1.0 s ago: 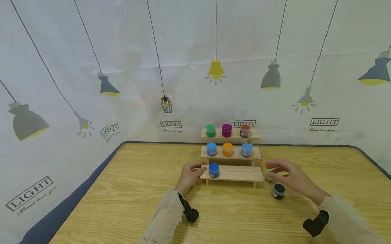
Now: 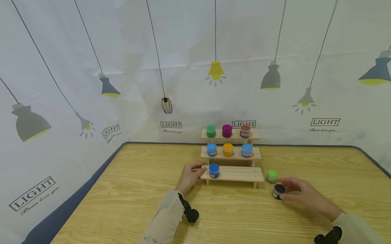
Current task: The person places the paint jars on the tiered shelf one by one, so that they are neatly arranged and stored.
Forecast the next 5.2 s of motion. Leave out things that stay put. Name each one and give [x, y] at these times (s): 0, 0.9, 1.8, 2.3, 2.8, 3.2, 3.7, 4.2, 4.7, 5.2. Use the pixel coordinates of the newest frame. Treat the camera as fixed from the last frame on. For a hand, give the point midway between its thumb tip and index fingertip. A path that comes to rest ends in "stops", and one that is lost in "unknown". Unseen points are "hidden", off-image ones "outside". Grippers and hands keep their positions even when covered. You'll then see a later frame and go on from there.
black paint jar: [279, 192] [279, 191] [279, 190] [274, 184] [254, 176] [239, 174] [233, 172] stops
right hand: [275, 183] [271, 187] [271, 185] [266, 181] [250, 173] [236, 171] [230, 169] stops

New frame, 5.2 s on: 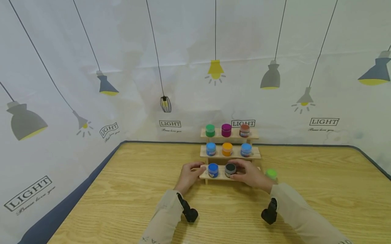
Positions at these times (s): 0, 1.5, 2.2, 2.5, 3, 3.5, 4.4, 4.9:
lime green paint jar: [271, 176] [271, 176] [271, 176] [271, 176] [271, 176] [272, 176] [267, 171] [254, 170]
right hand: [228, 166] [265, 161] [268, 169] [265, 170] [264, 172] [265, 172] [261, 166] [249, 167]

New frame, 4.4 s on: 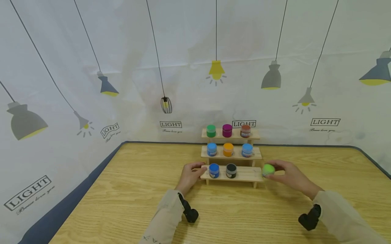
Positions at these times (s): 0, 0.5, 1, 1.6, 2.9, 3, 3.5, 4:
lime green paint jar: [268, 171] [255, 170] [251, 171] stops
right hand: [262, 167] [250, 167] [247, 168] [246, 168] [246, 169] [246, 168] [250, 167] [264, 167]

